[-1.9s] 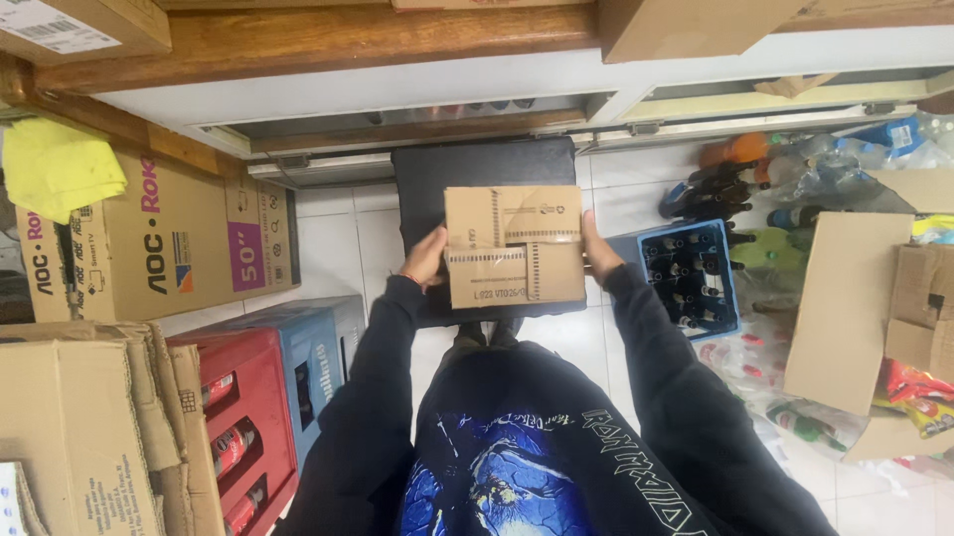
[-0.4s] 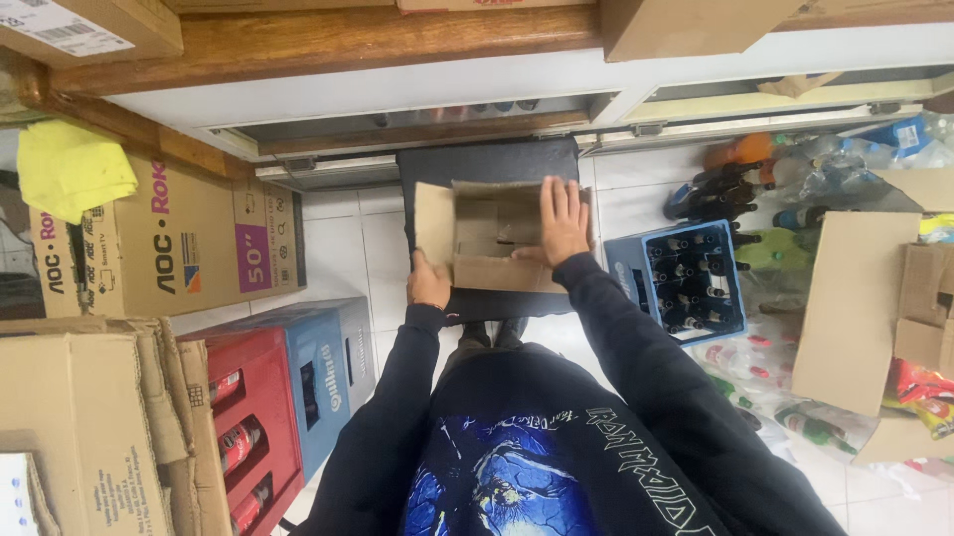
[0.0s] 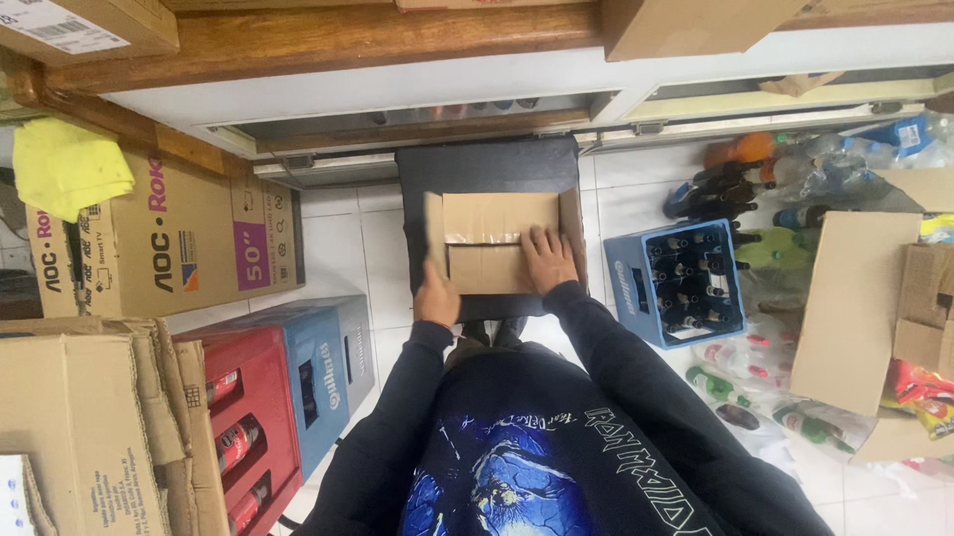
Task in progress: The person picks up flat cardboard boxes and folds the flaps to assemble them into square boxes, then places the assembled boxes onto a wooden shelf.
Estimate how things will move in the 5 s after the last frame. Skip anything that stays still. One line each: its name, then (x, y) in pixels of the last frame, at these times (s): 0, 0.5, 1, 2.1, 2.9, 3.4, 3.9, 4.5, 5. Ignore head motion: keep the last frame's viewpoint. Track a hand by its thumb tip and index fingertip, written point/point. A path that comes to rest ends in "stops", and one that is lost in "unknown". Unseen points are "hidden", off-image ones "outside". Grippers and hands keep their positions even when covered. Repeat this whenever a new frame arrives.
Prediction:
brown cardboard box with blue 'triple' print: (501, 244) (506, 246) (501, 237) (513, 251) (513, 250) (498, 247) (410, 216) outside outside
left hand: (445, 283)/(434, 260) (515, 252)/(504, 218) (519, 200)/(504, 188) (500, 292)/(501, 253) (488, 239)/(486, 213) (429, 247)/(437, 255) (292, 279)/(314, 263) outside outside
right hand: (518, 274)/(522, 232) (555, 250)/(581, 216) (564, 265)/(556, 230) (510, 278)/(509, 262) (521, 281)/(509, 249) (546, 225)/(552, 215) (514, 188)/(494, 169) (255, 10)/outside outside

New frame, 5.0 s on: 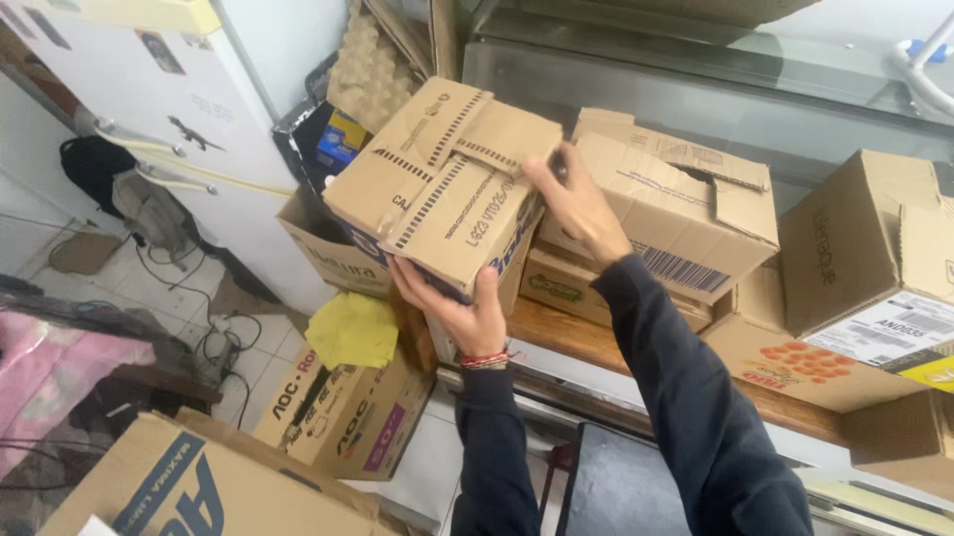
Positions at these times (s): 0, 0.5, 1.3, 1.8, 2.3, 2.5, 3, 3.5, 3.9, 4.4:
brown cardboard box with blue 'triple' print: (444, 186) (474, 156) (462, 194) (462, 194) (462, 194) (462, 194) (462, 194) hidden hidden hidden
white Guaymallen cardboard box: (92, 527) (92, 527) (92, 527) (92, 527) outside outside (260, 534) (507, 429) (671, 514) outside
left hand: (493, 267)/(397, 256) (518, 240)/(471, 218) (609, 411)/(601, 397) outside outside outside outside outside outside outside
right hand: (520, 160)/(543, 143) (521, 168)/(521, 145) (581, 427)/(596, 440) outside outside outside outside outside outside outside

